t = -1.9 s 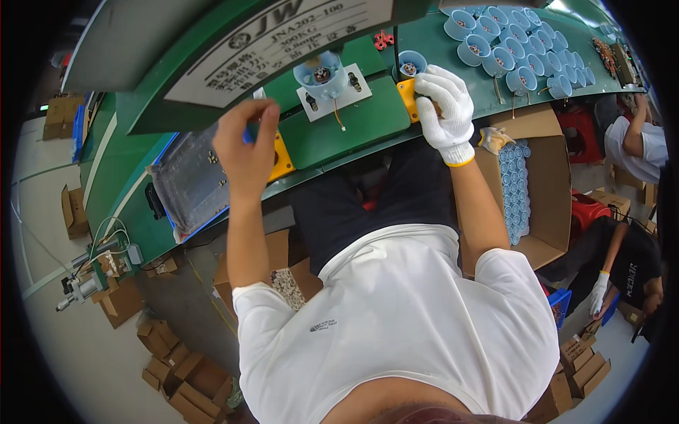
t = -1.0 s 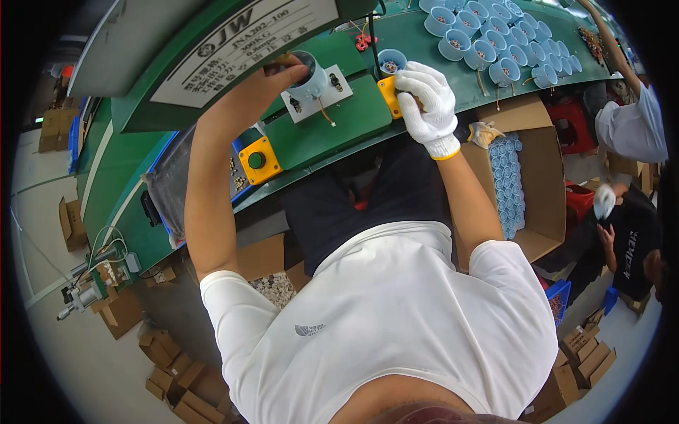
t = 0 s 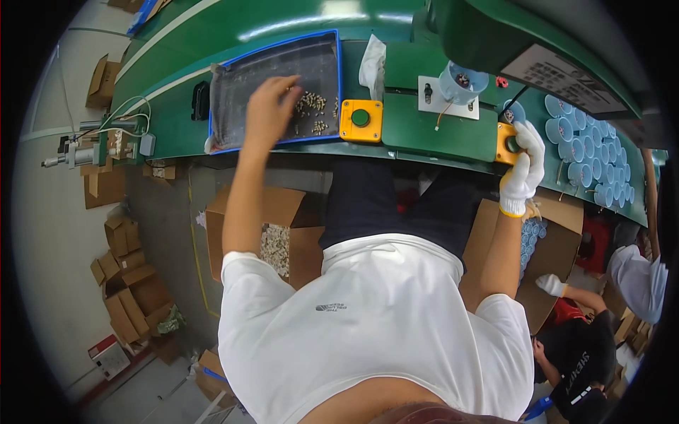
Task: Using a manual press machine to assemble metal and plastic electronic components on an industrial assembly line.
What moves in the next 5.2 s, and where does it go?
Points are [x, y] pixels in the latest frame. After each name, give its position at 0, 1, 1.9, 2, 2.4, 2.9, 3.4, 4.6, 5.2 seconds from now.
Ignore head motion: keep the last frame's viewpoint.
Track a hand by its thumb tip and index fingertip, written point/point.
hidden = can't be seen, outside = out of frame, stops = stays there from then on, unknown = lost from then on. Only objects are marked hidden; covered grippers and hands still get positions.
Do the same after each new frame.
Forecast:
light blue plastic cup housing with wire: [580, 174] [580, 174] [580, 174] [580, 174] [576, 182] [470, 87] [452, 80] [460, 92] [460, 92]
left hand: [302, 90]/[298, 81] [386, 106]/[385, 99] [385, 103]/[384, 98] [382, 104]/[380, 99] [379, 102]/[377, 96] [383, 102]/[379, 97] [383, 103]/[380, 96] [388, 103]/[383, 97] [398, 94]/[394, 87]
right hand: [522, 149]/[518, 135] [444, 108]/[484, 72] [512, 57]/[521, 54] [529, 62]/[540, 58] [562, 180]/[574, 185] [450, 94]/[484, 67] [443, 93]/[464, 62] [511, 143]/[515, 131] [510, 141]/[515, 129]

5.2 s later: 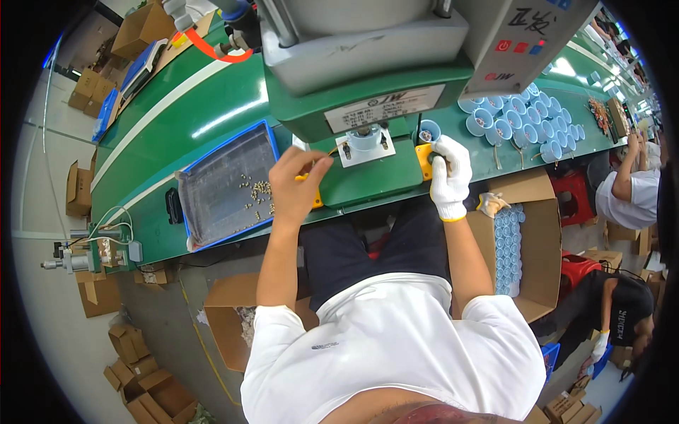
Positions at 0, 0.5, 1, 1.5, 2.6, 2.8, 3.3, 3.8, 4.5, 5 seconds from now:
light blue plastic cup housing with wire: [364, 139] [364, 139] [364, 139] [364, 139] [364, 139] [359, 125] hidden hidden hidden hidden
light blue plastic cup housing with wire: [428, 132] [428, 132] [428, 132] [428, 132] [428, 132] [428, 132] [428, 132] [428, 132] [366, 138] [362, 146]
left hand: [325, 162]/[320, 157] [366, 130]/[359, 103] [316, 195]/[308, 187] [268, 179]/[261, 172] [269, 189]/[268, 187] [292, 177]/[293, 176] [310, 175]/[313, 171] [314, 176]/[317, 171] [307, 172]/[305, 170] [309, 172]/[309, 167]
right hand: [437, 157]/[436, 145] [439, 159]/[438, 147] [436, 164]/[433, 157] [438, 164]/[436, 155] [408, 171]/[422, 140] [340, 143]/[359, 102] [418, 59]/[423, 56] [441, 130]/[432, 122] [350, 150]/[368, 126] [346, 149]/[360, 128]

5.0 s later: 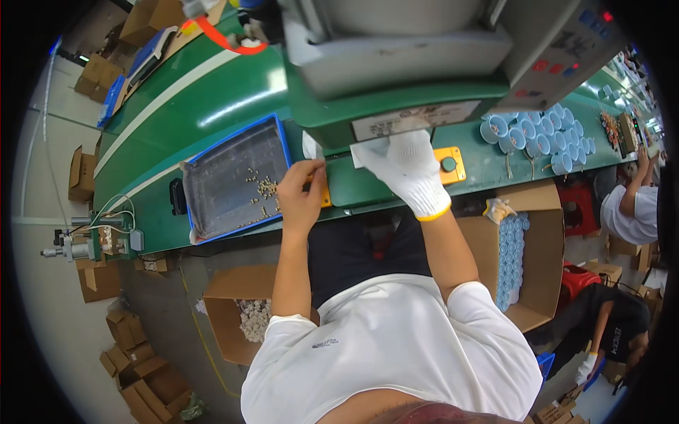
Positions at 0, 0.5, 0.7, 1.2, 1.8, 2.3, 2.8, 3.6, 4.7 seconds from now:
light blue plastic cup housing with wire: [376, 145] [387, 136] [385, 132] [384, 132] [385, 138] stops
left hand: [320, 169]/[319, 164] [325, 167]/[324, 163] [324, 167]/[323, 163] [321, 168]/[320, 163] [322, 170]/[322, 165] [326, 170]/[325, 166] [325, 169]/[324, 166] [313, 197]/[312, 192] [325, 160]/[321, 161]
right hand: [359, 148]/[375, 127] [365, 146]/[379, 124] [365, 143]/[378, 121] [363, 145]/[381, 110] [363, 148]/[379, 115] [362, 150]/[374, 126] [362, 144]/[374, 127] [445, 170]/[443, 161] [457, 151]/[454, 138]

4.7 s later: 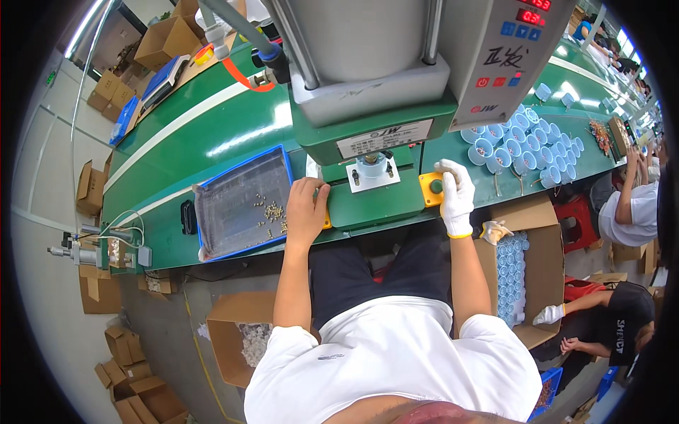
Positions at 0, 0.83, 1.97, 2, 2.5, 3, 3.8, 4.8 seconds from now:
light blue plastic cup housing with wire: [371, 167] [371, 167] [371, 167] [371, 167] [371, 167] [371, 167] [334, 157] [304, 127]
left hand: [325, 186]/[322, 187] [360, 148]/[352, 143] [309, 212]/[303, 206] [303, 210]/[299, 204] [257, 195]/[254, 190] [252, 191]/[251, 189] [329, 188]/[329, 182] [358, 192]/[358, 188]
right hand: [446, 174]/[442, 163] [443, 172]/[440, 162] [442, 185]/[439, 176] [446, 186]/[443, 175] [366, 329]/[343, 340] [414, 231]/[411, 217] [330, 165]/[338, 143] [314, 130]/[317, 127]

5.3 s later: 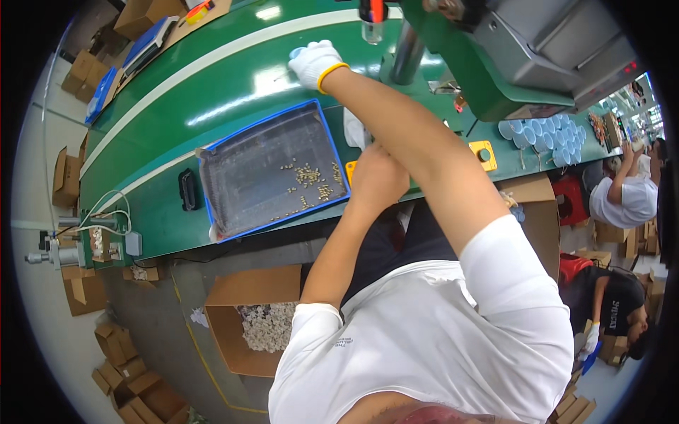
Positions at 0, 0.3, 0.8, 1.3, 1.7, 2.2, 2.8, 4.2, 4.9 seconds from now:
light blue plastic cup housing with wire: [525, 138] [525, 138] [535, 141] [443, 122] stops
left hand: [412, 162]/[407, 147] [397, 158]/[397, 153] [391, 157]/[391, 155] [382, 151]/[382, 149] [374, 161]/[375, 157] [351, 166]/[353, 160] [372, 157]/[368, 154] [418, 113]/[406, 109] [349, 188]/[344, 181]
right hand: [304, 71]/[301, 69] [452, 138]/[454, 128] [524, 147]/[534, 149] [426, 132]/[446, 98] [427, 143]/[443, 105] [481, 143]/[479, 132] [472, 153]/[472, 141] [473, 155]/[475, 144] [468, 159]/[466, 152]

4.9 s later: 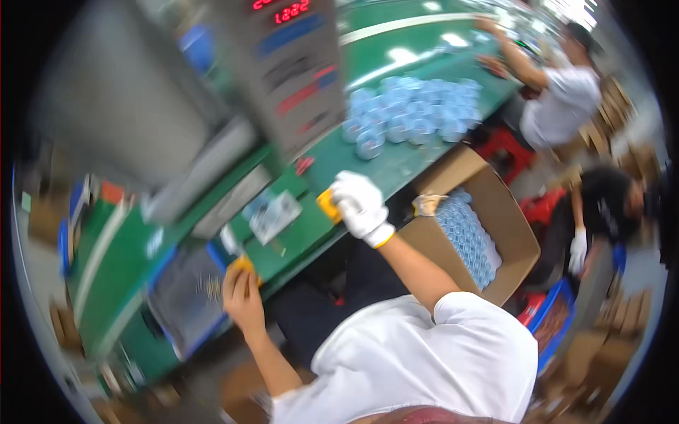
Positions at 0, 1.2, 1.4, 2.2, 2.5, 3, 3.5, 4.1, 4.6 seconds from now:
light blue plastic cup housing with wire: [266, 210] [266, 210] [266, 210] [266, 210] [264, 193] [258, 194] hidden hidden hidden
light blue plastic cup housing with wire: [369, 144] [369, 144] [369, 144] [369, 144] [369, 144] [369, 144] [369, 144] [369, 144] [314, 192]
left hand: [250, 274]/[244, 270] [209, 261]/[203, 254] [200, 266]/[197, 263] [250, 233]/[247, 230] [245, 234]/[244, 236] [247, 235]/[246, 237] stops
right hand: [343, 202]/[339, 197] [362, 184]/[351, 174] [359, 186]/[349, 175] [361, 188]/[364, 161] [263, 212]/[266, 177] [263, 209]/[275, 199] [352, 99]/[359, 91] [386, 159]/[391, 146] [310, 209]/[321, 168]

